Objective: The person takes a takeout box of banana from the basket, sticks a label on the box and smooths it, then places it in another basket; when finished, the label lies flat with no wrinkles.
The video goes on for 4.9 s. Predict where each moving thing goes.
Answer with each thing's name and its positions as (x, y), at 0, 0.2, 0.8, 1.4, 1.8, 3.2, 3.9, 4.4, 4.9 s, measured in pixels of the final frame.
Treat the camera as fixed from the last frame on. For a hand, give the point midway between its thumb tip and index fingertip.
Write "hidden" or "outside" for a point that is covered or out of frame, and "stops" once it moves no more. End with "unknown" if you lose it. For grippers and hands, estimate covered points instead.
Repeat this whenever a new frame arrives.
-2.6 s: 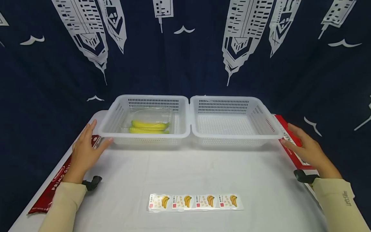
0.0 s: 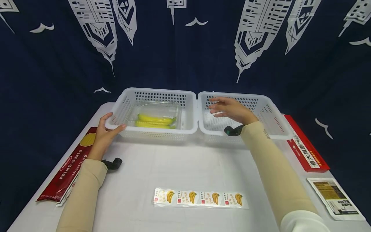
clear plastic takeout box of bananas: (155, 116) (155, 116) (155, 116) (155, 116) (155, 116) (157, 114) (166, 106) (176, 110) (186, 121)
right hand: (215, 105) (210, 104) (192, 104) (180, 108) (177, 110) (175, 104) (191, 98) (205, 102) (217, 113)

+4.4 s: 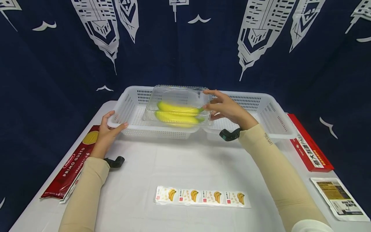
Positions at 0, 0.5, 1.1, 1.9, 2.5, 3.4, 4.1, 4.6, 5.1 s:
clear plastic takeout box of bananas: (178, 108) (189, 119) (200, 135) (204, 159) (202, 163) (202, 159) stops
left hand: (123, 116) (124, 117) (124, 117) (124, 117) (124, 116) (121, 116) (134, 127) (156, 164) (161, 186)
right hand: (208, 100) (220, 111) (235, 127) (239, 151) (234, 155) (235, 151) (236, 152) (221, 169) (205, 193)

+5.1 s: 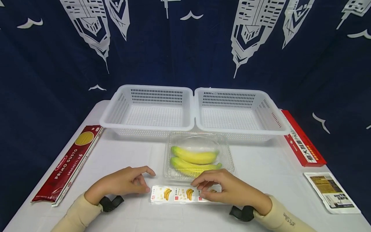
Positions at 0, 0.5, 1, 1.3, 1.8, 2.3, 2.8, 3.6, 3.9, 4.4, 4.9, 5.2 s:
banana sticker label: (162, 194) (162, 194) (162, 194) (162, 194) (162, 196) (165, 196) (167, 197) (172, 201) (170, 204) (175, 196) (186, 178) (196, 171)
white backing strip of banana stickers: (197, 195) (197, 195) (197, 195) (197, 192) (206, 192) (207, 192) (208, 193) (198, 197) stops
left hand: (156, 185) (157, 192) (157, 197) (157, 198) (161, 200) (166, 202) (165, 202) (157, 200) (156, 187) (161, 152) (171, 142) (174, 142)
right hand: (200, 191) (187, 201) (179, 203) (176, 203) (170, 204) (170, 205) (176, 203) (185, 199) (184, 202) (185, 194) (193, 179) (201, 170)

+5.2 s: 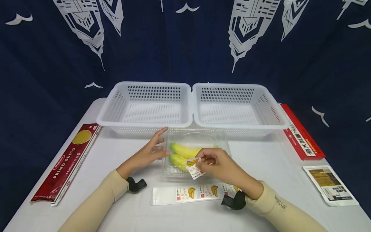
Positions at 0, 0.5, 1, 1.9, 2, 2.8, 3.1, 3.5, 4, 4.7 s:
banana sticker label: (195, 168) (200, 148) (200, 144) stops
right hand: (200, 167) (207, 147) (206, 139) (207, 140) (206, 141) (202, 144) (206, 140) (225, 126) (265, 111) (304, 115)

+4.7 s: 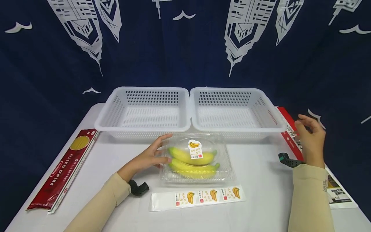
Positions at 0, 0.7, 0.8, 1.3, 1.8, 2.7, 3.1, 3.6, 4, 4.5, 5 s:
clear plastic takeout box of bananas: (195, 159) (195, 160) (195, 161) (196, 163) (199, 150) (217, 111) (224, 101) (230, 102) (232, 107) (229, 112) (229, 112)
banana sticker label: (195, 149) (195, 149) (195, 150) (195, 152) (199, 138) (217, 101) (224, 90) (230, 93) (232, 98) (231, 104) (231, 102)
left hand: (176, 147) (175, 149) (175, 150) (173, 150) (173, 136) (191, 100) (201, 89) (210, 91) (215, 95) stops
right hand: (300, 118) (286, 122) stops

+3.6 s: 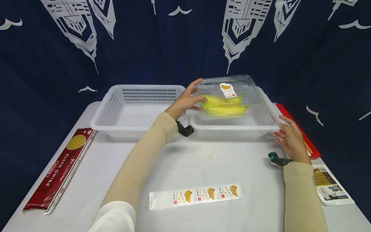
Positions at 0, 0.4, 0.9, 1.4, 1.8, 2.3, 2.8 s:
clear plastic takeout box of bananas: (227, 99) (229, 104) (227, 110) stops
banana sticker label: (228, 90) (230, 95) (228, 101) stops
left hand: (208, 89) (213, 92) (214, 96) (212, 93) (213, 97) (215, 99) (220, 103)

